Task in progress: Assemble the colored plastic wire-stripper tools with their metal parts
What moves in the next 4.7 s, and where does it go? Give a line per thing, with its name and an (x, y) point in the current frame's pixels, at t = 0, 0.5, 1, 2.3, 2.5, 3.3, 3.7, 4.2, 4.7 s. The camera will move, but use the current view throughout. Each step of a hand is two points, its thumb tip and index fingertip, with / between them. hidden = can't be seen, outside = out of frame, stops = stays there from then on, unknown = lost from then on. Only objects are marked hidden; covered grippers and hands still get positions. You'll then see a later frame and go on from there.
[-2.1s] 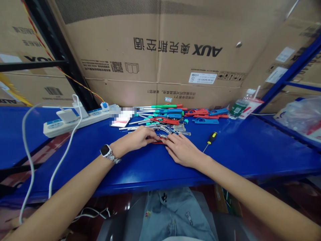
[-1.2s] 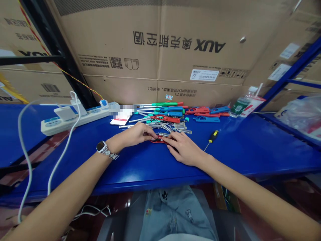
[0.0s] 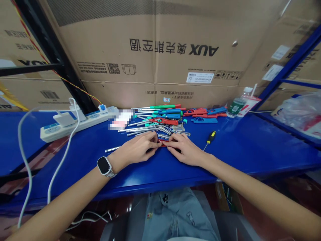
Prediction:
red tool body with metal tube: (164, 143) (165, 144) (165, 144) (166, 145) (165, 143) (161, 140) (160, 141) stops
left hand: (158, 148)/(162, 149) (160, 149)/(160, 150) (162, 147)/(162, 148) (162, 149)/(165, 148) (159, 146)/(165, 142) (154, 141)/(157, 139) (153, 138)/(157, 140) (150, 140)/(154, 140) (150, 138)/(155, 140)
right hand: (168, 148)/(161, 147) (162, 134)/(164, 133) (168, 141)/(168, 141) (171, 151)/(165, 145) (173, 146)/(164, 143) (175, 144)/(164, 141) (169, 140)/(168, 142) (161, 138)/(159, 140) (161, 139)/(158, 141)

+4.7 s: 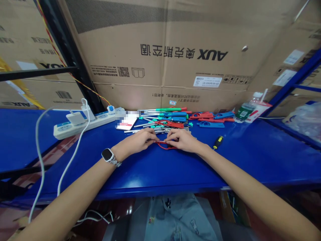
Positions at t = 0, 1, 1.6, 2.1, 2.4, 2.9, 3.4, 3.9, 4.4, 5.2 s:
left hand: (155, 139)/(161, 142) (157, 141)/(160, 141) (165, 140)/(165, 144) (165, 141)/(165, 145) (165, 140)/(164, 144) (158, 149)/(164, 144) (158, 148)/(164, 143) (159, 148)/(164, 143) (158, 148)/(161, 145) (153, 143)/(158, 144)
right hand: (167, 141)/(163, 143) (169, 149)/(166, 144) (170, 146)/(166, 145) (170, 140)/(168, 142) (171, 141)/(169, 144) (174, 151)/(168, 145) (175, 148)/(168, 144) (171, 150)/(168, 145) (173, 150)/(169, 144) (174, 149)/(169, 143)

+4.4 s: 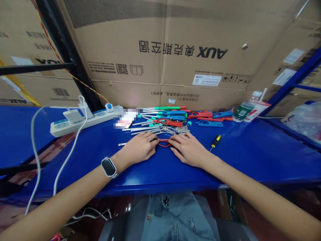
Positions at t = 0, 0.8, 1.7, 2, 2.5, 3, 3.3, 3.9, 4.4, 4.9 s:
green plastic trigger: (190, 123) (190, 123) (190, 123) (190, 123) (190, 123) (189, 122) (187, 124) (191, 122) (177, 134) (170, 137)
left hand: (156, 146)/(159, 144) (151, 142)/(156, 142) (152, 139)/(157, 134) (153, 121)/(156, 122) (163, 116)/(165, 119) (178, 121)/(178, 123) (173, 126)/(173, 128) (178, 128)/(181, 127) (173, 132)/(176, 133) (167, 135)/(170, 136)
right hand: (171, 148)/(167, 143) (172, 148)/(168, 142) (172, 148)/(168, 141) (173, 125)/(170, 124) (190, 117)/(183, 118) (189, 125)/(188, 123) (188, 126)/(186, 122) (189, 124)/(190, 123) (177, 132)/(174, 133) (174, 132)/(172, 136)

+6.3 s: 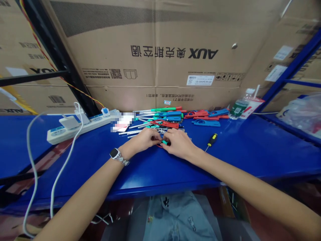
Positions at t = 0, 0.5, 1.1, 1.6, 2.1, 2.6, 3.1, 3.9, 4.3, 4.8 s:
red tool body with metal tube: (160, 144) (162, 145) (163, 145) (162, 145) (162, 146) (162, 146) (161, 145) (169, 141) stops
left hand: (160, 142)/(162, 144) (158, 145)/(159, 148) (160, 144)/(159, 145) (162, 141)/(162, 143) (160, 141)/(161, 144) (160, 141)/(160, 144) (157, 141)/(162, 143) (162, 145)/(165, 141) (166, 148)/(167, 140) (165, 145)/(167, 137)
right hand: (162, 143)/(165, 143) (165, 143)/(164, 143) (165, 142)/(164, 142) (166, 141)/(166, 142) (166, 142)/(165, 142) (167, 142)/(167, 142) (167, 143)/(167, 143) (180, 138)/(173, 134) (177, 145)/(170, 142) (177, 147)/(171, 140)

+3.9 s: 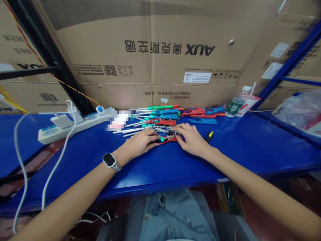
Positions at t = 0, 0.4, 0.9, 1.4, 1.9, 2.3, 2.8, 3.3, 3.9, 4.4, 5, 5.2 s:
red tool body with metal tube: (165, 140) (164, 142) (166, 141) (161, 140) (161, 140) (161, 140) (158, 141) (158, 142) (160, 142) (162, 141) stops
red plastic cover shell: (167, 123) (167, 123) (167, 123) (162, 122) (165, 126) (166, 133) (164, 137) (164, 139) (166, 138) (167, 138) stops
left hand: (158, 144)/(161, 140) (162, 147)/(163, 138) (161, 144)/(163, 135) (149, 123)/(154, 120) (156, 126)/(158, 123) (154, 131)/(154, 130) (145, 139)/(147, 136) (146, 141)/(149, 141) (153, 141)/(154, 140) (164, 148)/(161, 136) (164, 144)/(162, 139) (164, 145)/(161, 140)
right hand: (176, 137)/(169, 132) (173, 144)/(167, 140) (173, 145)/(168, 139) (165, 124)/(163, 122) (171, 129)/(166, 123) (166, 138)/(164, 132) (166, 141)/(163, 135) (167, 143)/(163, 137) (167, 143)/(164, 138) (168, 143)/(164, 138) (169, 143)/(167, 138) (170, 142)/(169, 138)

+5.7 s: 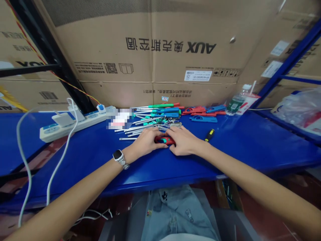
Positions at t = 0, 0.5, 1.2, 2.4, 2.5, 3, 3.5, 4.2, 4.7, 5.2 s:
red tool body with metal tube: (164, 141) (163, 133) (167, 122) (143, 120) (136, 116) (132, 122) (140, 122) (153, 128) (153, 129) (158, 124)
red plastic cover shell: (168, 139) (167, 134) (168, 128) hidden hidden hidden hidden hidden hidden hidden
green plastic trigger: (165, 141) (168, 135) (168, 129) hidden hidden hidden hidden hidden hidden hidden
green plastic collar: hidden hidden hidden hidden hidden hidden (164, 111) (166, 123) (157, 126) (163, 119)
left hand: (167, 146)/(165, 139) (167, 135)/(162, 125) (171, 109)/(172, 120) (150, 119)/(147, 124) (143, 118)/(139, 124) (139, 121)/(135, 127) (147, 122)/(141, 128) (157, 131)/(155, 135) (156, 133)/(159, 124) (165, 128)/(168, 114)
right hand: (170, 145)/(167, 138) (171, 137)/(170, 135) (165, 134)/(166, 130) (155, 119)/(156, 118) (158, 117)/(156, 117) (147, 119)/(149, 118) (164, 114)/(166, 112) (167, 123)/(166, 123) (154, 131)/(160, 128) (159, 124)/(159, 117)

